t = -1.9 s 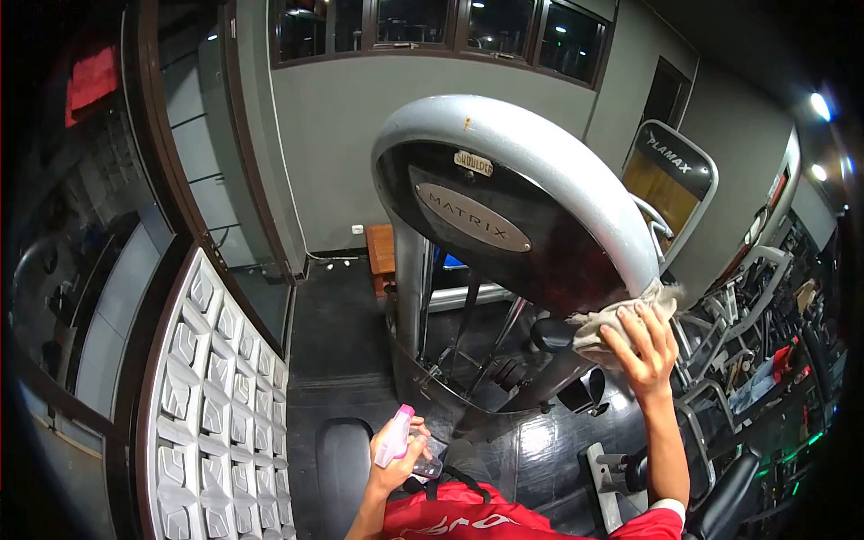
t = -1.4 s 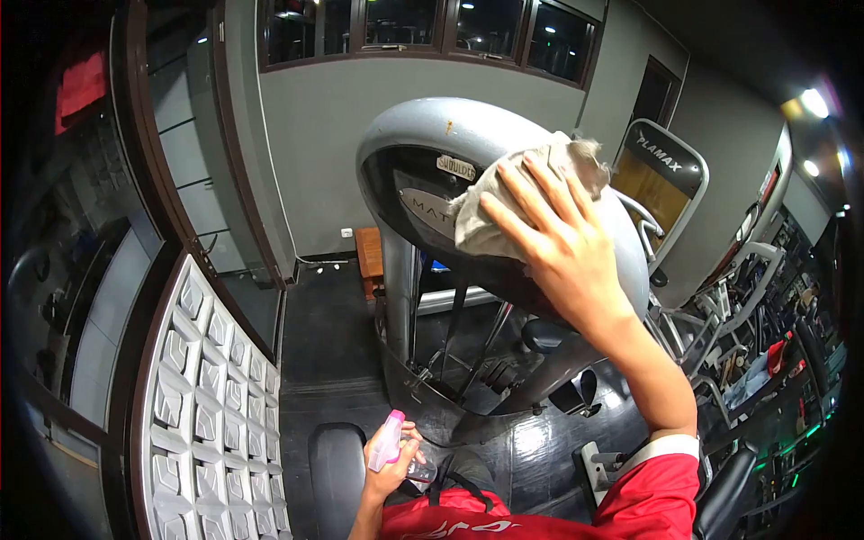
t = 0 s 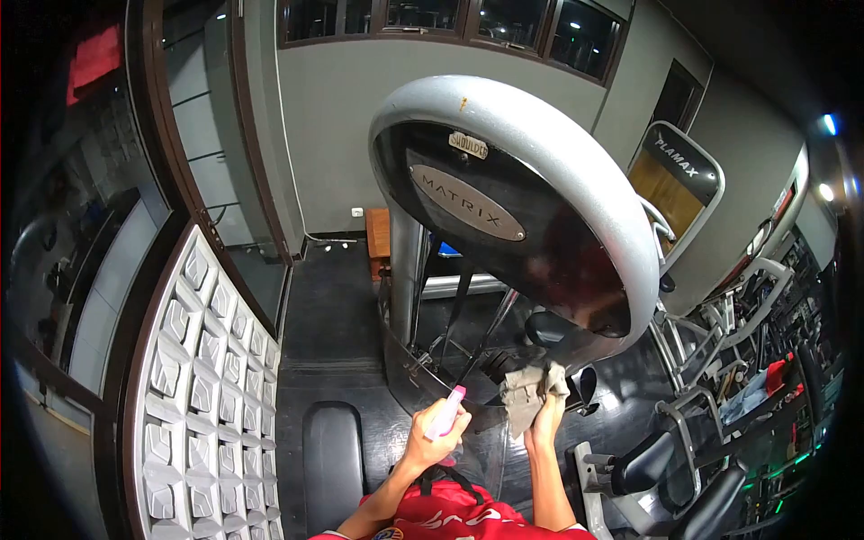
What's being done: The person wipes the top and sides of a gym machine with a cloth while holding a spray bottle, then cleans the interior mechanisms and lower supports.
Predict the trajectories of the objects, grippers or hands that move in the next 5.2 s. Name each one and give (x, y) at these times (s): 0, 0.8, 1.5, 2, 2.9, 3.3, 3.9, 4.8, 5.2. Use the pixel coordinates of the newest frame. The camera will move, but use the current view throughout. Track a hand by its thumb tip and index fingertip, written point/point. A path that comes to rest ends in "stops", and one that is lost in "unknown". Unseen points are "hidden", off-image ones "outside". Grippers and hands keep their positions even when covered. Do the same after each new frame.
gray cleaning cloth: (529, 391) (478, 357) (478, 349) (504, 311) (518, 331) (469, 352) (487, 299) (481, 324) (464, 360)
spray bottle with pink nozzle: (441, 421) (435, 427) (434, 429) (424, 435) (408, 434) (412, 437) (416, 443) (409, 440) (403, 438)
left hand: (468, 417)/(464, 414) (457, 421)/(456, 414) (456, 425)/(454, 416) (447, 431)/(443, 422) (430, 431)/(427, 421) (432, 432)/(429, 421) (437, 439)/(434, 429) (429, 436)/(426, 427) (424, 433)/(420, 423)
right hand: (550, 386)/(551, 371) (489, 369)/(485, 342) (482, 366)/(478, 341) (543, 259)/(523, 250) (522, 329)/(523, 321) (480, 366)/(478, 344) (499, 321)/(517, 294) (497, 332)/(503, 299) (476, 373)/(473, 353)

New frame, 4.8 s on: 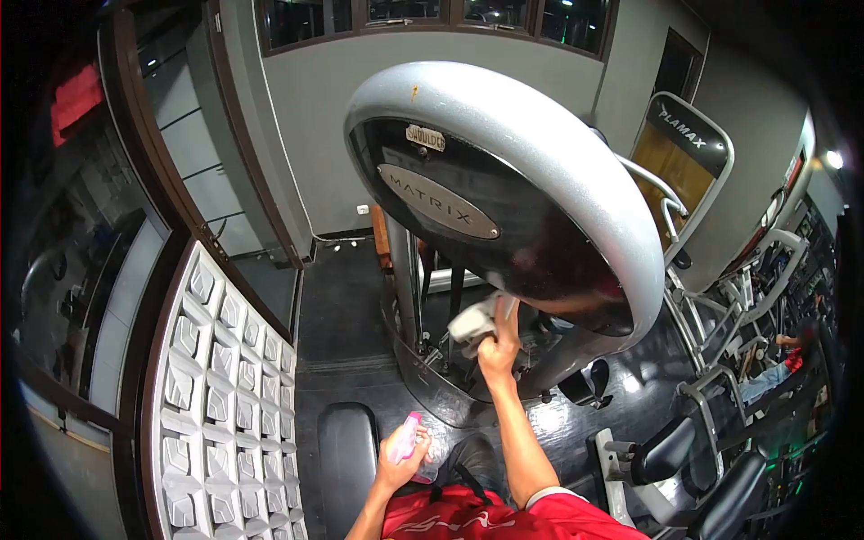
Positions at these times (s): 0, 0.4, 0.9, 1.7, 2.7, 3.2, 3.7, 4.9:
gray cleaning cloth: (475, 324) (466, 359) (454, 376) (492, 353) (509, 309) (480, 362) (480, 322) (541, 355)
spray bottle with pink nozzle: (408, 445) (402, 444) (399, 447) (382, 447) (394, 442) (393, 443) (405, 444) (366, 450)
left hand: (427, 442)/(425, 432) (422, 438)/(418, 428) (418, 441)/(416, 431) (400, 440)/(396, 431) (410, 435)/(409, 425) (408, 436)/(409, 426) (421, 439)/(422, 427) (381, 442)/(379, 430)
right hand: (494, 332)/(497, 297) (479, 372)/(475, 351) (474, 373)/(461, 363) (511, 345)/(519, 332) (515, 327)/(538, 297) (485, 373)/(493, 357) (507, 325)/(511, 300) (575, 347)/(561, 329)

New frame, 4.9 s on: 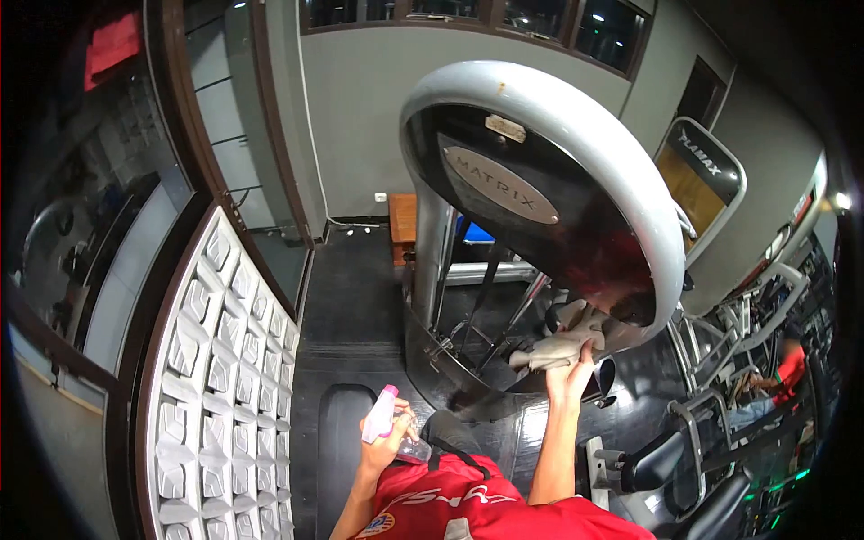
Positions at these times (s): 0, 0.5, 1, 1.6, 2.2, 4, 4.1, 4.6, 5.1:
gray cleaning cloth: (560, 346) (475, 352) (462, 319) (442, 235) (440, 241) (442, 292) (450, 284) (448, 246) (453, 259)
spray bottle with pink nozzle: (390, 424) (392, 381) (399, 297) (399, 290) (388, 304) (368, 331) (370, 333) (365, 328) (371, 324)
left hand: (407, 417)/(405, 405) (412, 373)/(407, 363) (421, 295)/(417, 293) (420, 288)/(419, 282) (410, 304)/(407, 295) (387, 331)/(387, 322) (388, 333)/(388, 323) (383, 329)/(383, 319) (388, 327)/(388, 316)
right hand: (592, 341)/(580, 323) (496, 348)/(486, 337) (477, 315)/(472, 310) (447, 244)/(449, 220) (449, 246)/(451, 231) (444, 289)/(457, 276) (451, 287)/(462, 273) (443, 255)/(465, 240) (445, 254)/(452, 252)

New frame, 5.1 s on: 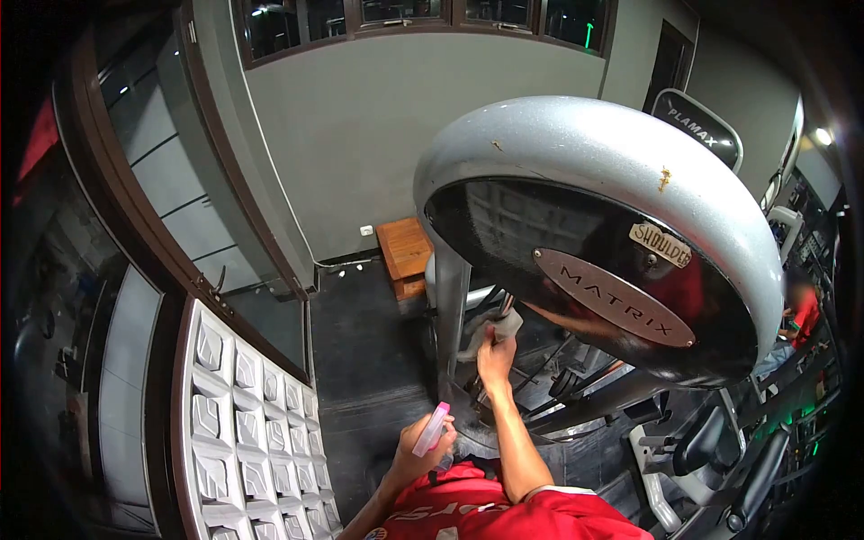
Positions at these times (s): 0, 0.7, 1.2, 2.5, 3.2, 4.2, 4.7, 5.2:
gray cleaning cloth: (499, 328) (479, 355) (474, 327) (484, 355) (488, 350) (483, 396) (546, 413) (650, 428)
spray bottle with pink nozzle: (432, 436) (431, 433) (433, 439) (441, 441) (420, 445) (414, 439) (454, 421) (439, 430)
left hand: (452, 434)/(450, 423) (453, 430)/(449, 419) (453, 438)/(450, 426) (462, 441)/(459, 427) (443, 442)/(439, 431) (444, 430)/(441, 417) (491, 404)/(485, 396) (472, 414)/(466, 404)
right hand: (490, 326)/(495, 318) (482, 335)/(479, 334) (499, 290)/(498, 283) (480, 352)/(479, 351) (492, 347)/(501, 334) (504, 379)/(495, 369) (578, 415)/(572, 392) (597, 431)/(622, 377)

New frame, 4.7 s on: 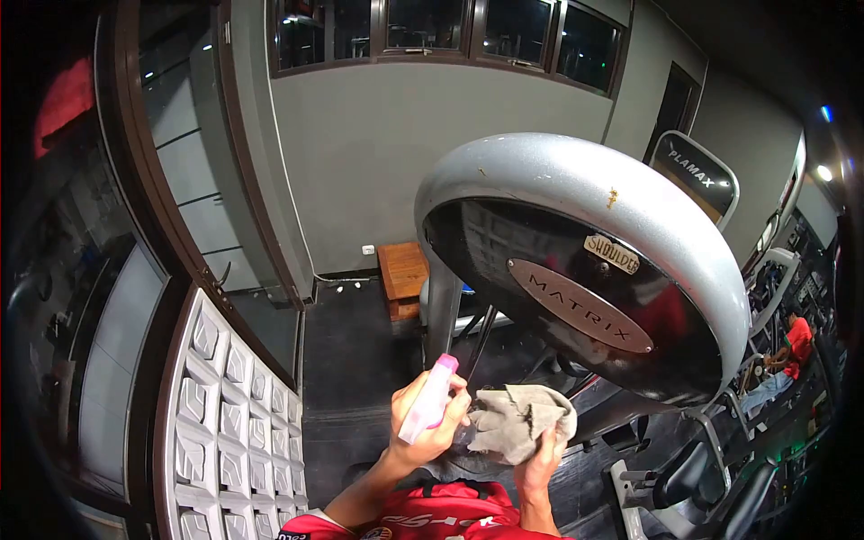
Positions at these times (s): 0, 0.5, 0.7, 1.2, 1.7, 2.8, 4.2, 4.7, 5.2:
gray cleaning cloth: (520, 420) (613, 425) (585, 279) (444, 258) (469, 294) (453, 222) (455, 388) (488, 393) (496, 426)
spray bottle with pink nozzle: (431, 408) (416, 416) (407, 429) (381, 437) (390, 433) (378, 427) (375, 433) (392, 428) (386, 433)
left hand: (465, 395)/(460, 387) (447, 404)/(443, 395) (437, 417)/(433, 407) (412, 425)/(408, 418) (422, 423)/(419, 413) (403, 415)/(401, 407) (408, 425)/(409, 416) (420, 421)/(422, 411) (418, 427)/(419, 417)
right hand: (550, 423)/(546, 403) (561, 424)/(586, 377) (540, 304)/(548, 243) (425, 289)/(420, 260) (458, 326)/(458, 300) (437, 257)/(436, 215) (490, 386)/(478, 337) (517, 393)/(511, 367) (537, 432)/(522, 404)

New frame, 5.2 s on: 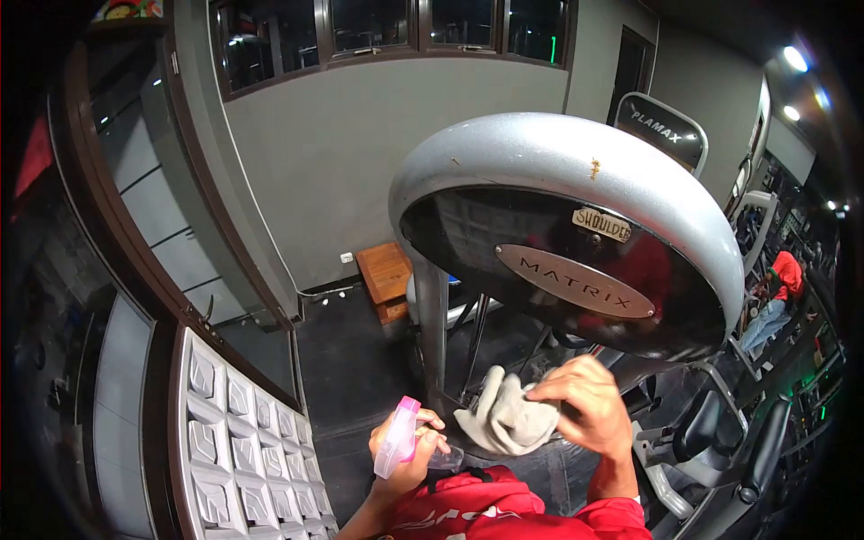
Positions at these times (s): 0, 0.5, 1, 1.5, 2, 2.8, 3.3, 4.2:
gray cleaning cloth: (510, 416) (542, 394) (675, 363) (648, 317) (504, 293) (643, 339) (561, 331) (524, 343)
spray bottle with pink nozzle: (402, 443) (407, 442) (418, 439) (413, 436) (410, 442) (418, 434) (406, 432) (379, 444)
left hand: (433, 431)/(431, 420) (434, 432)/(434, 422) (446, 430)/(446, 419) (440, 427)/(440, 417) (438, 433)/(438, 423) (444, 426)/(446, 415) (432, 425)/(432, 415) (404, 431)/(404, 422)
right hand: (552, 414)/(533, 390) (568, 372)/(578, 349) (666, 388)/(698, 350) (632, 339)/(634, 293) (474, 302)/(454, 266) (618, 349)/(618, 337) (536, 337)/(522, 316) (534, 345)/(525, 308)

